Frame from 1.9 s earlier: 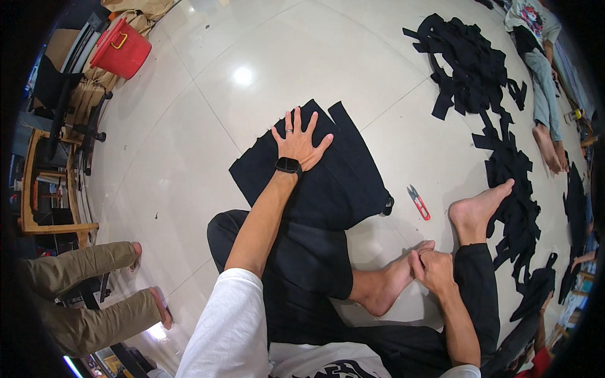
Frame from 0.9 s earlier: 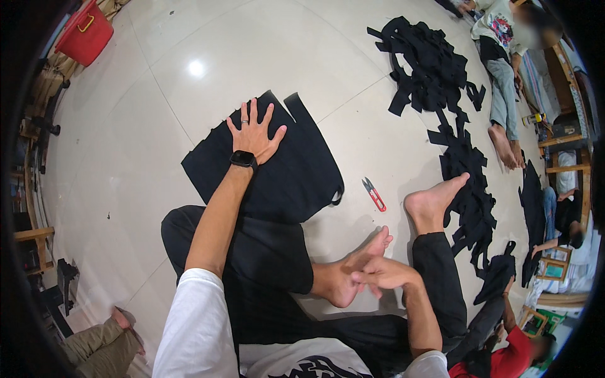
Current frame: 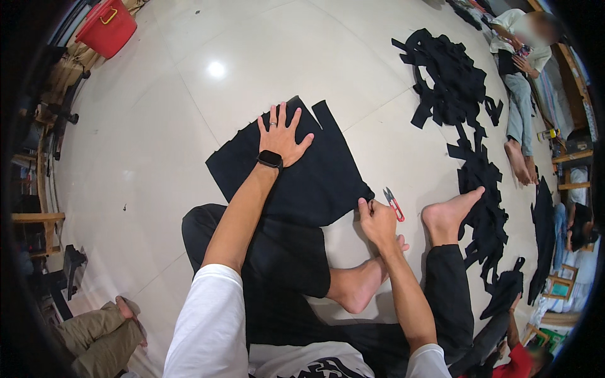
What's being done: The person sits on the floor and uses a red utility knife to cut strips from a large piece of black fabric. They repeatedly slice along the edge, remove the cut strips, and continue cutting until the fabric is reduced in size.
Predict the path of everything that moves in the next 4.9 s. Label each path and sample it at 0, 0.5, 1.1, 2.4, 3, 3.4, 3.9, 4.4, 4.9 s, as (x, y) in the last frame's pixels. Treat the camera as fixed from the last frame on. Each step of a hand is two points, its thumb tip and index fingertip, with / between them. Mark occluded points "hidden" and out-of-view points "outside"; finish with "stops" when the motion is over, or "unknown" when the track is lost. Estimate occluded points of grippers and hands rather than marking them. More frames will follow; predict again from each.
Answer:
black thread bundle: hidden hidden hidden hidden hidden hidden hidden (439, 280) (418, 293)
right hand: (360, 200)/(368, 214) (369, 211)/(374, 224) (380, 231)/(389, 245) (397, 259)/(405, 273) (416, 285)/(422, 298) (433, 307)/(438, 319) (506, 342)/(498, 353) (432, 286)/(428, 278) (409, 302)/(416, 273)

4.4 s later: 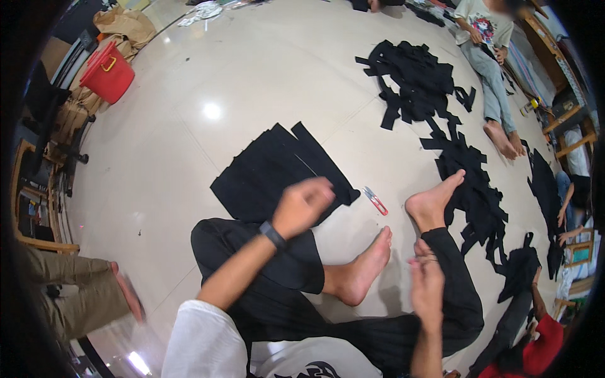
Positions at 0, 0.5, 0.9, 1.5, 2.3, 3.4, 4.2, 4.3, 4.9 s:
black fabric panel: (267, 177) (267, 177) (267, 177) (267, 177) (267, 177) (267, 177) (267, 177) (267, 177) (286, 167)
black fabric strip: (325, 161) (325, 161) (325, 161) (325, 161) (318, 162) (386, 240) hidden hidden hidden
black thread bundle: (425, 257) (407, 272) (400, 271) (390, 272) hidden hidden hidden hidden hidden
left hand: (324, 194)/(324, 186) (394, 276)/(397, 259) (385, 268)/(387, 262) (386, 269)/(393, 259) (330, 202)/(334, 179) (397, 290)/(407, 277) (296, 209)/(290, 195) (284, 185)/(276, 174) (284, 128)/(281, 117)
right hand: (419, 263)/(415, 258) (395, 278)/(402, 254) (392, 287)/(393, 276) (404, 276)/(406, 262) outside (393, 285)/(408, 261) (514, 214)/(525, 201) (480, 216)/(488, 202) (335, 192)/(338, 186)

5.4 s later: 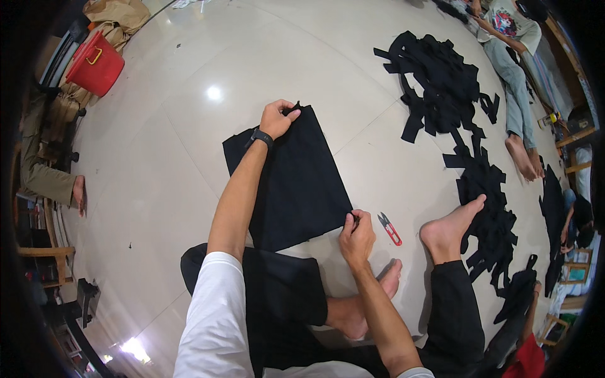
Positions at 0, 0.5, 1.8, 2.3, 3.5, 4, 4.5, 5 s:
red thread snips: (390, 230) (390, 230) (386, 223) (357, 221) (351, 242) (352, 238) (353, 238) (371, 232)
left hand: (299, 112)/(293, 108) (319, 109)/(312, 104) (329, 210)/(331, 205) (336, 226)/(336, 223) stops
right hand: (350, 216)/(354, 213) (354, 220)/(358, 215) (387, 227)/(391, 222) (361, 224)/(360, 220) (352, 230)/(344, 240) (351, 225)/(344, 235) (351, 225)/(344, 235) (367, 231)/(365, 240)

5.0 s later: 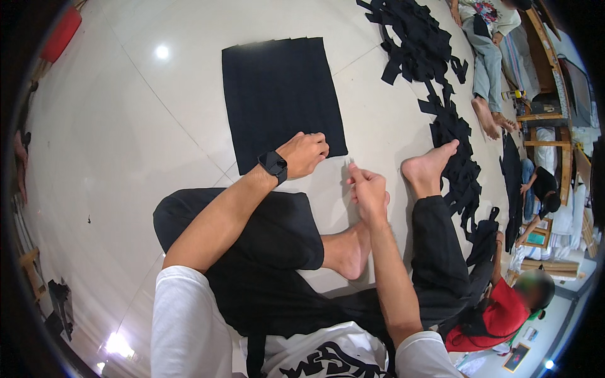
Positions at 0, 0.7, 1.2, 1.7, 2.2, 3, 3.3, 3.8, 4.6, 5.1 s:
red thread snips: (353, 168) (394, 151) stops
left hand: (322, 158)/(322, 156) (327, 161)/(329, 159) (328, 160)/(331, 157) (329, 157)/(334, 153) (331, 150)/(341, 133) (332, 154)/(339, 133) (331, 158)/(335, 136) (335, 160)/(340, 137) (329, 160)/(338, 136) (325, 157)/(334, 134)
right hand: (352, 165)/(348, 175) (348, 147)/(354, 145) (343, 157)/(337, 164) (341, 154)/(337, 157) (345, 156)/(340, 161) (345, 153)/(343, 153) (341, 156)/(340, 153) (344, 158)/(341, 158) (346, 161)/(340, 165) (340, 159)/(337, 160)

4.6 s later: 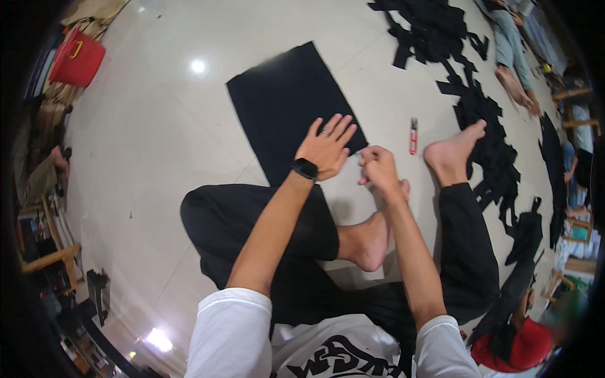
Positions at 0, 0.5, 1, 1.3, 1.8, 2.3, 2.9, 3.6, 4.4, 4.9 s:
right hand: (364, 151)/(360, 156) (355, 149)/(354, 151) (356, 144)/(352, 149) (357, 150)/(355, 153) (358, 141)/(354, 143) (366, 151)/(363, 154) (367, 151)/(364, 151) (364, 156)/(363, 158) (375, 144)/(371, 151) (377, 143)/(373, 150)

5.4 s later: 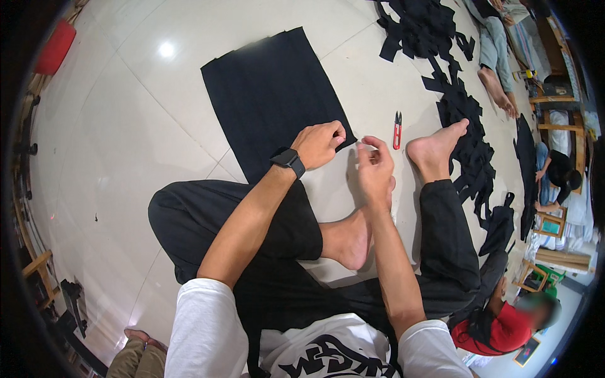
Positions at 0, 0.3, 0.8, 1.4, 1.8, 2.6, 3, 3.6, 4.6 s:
red thread snips: (397, 131) (397, 131) (397, 131) (397, 131) (397, 131) (397, 131) (389, 125) (366, 154) (384, 140)
left hand: (339, 139)/(339, 136) (338, 135)/(338, 135) (337, 132)/(336, 135) (338, 134)/(336, 135) (337, 133)/(337, 131) (329, 132)/(334, 108) (345, 156)/(348, 147) (341, 136)/(337, 137) (310, 98)/(307, 96)
right hand: (361, 146)/(364, 139) (347, 150)/(348, 145) (351, 156)/(351, 152) (405, 142)/(406, 131) (344, 141)/(342, 140) (381, 141)/(383, 140) (388, 131)/(395, 127) (359, 158)/(363, 150) (375, 142)/(391, 128)

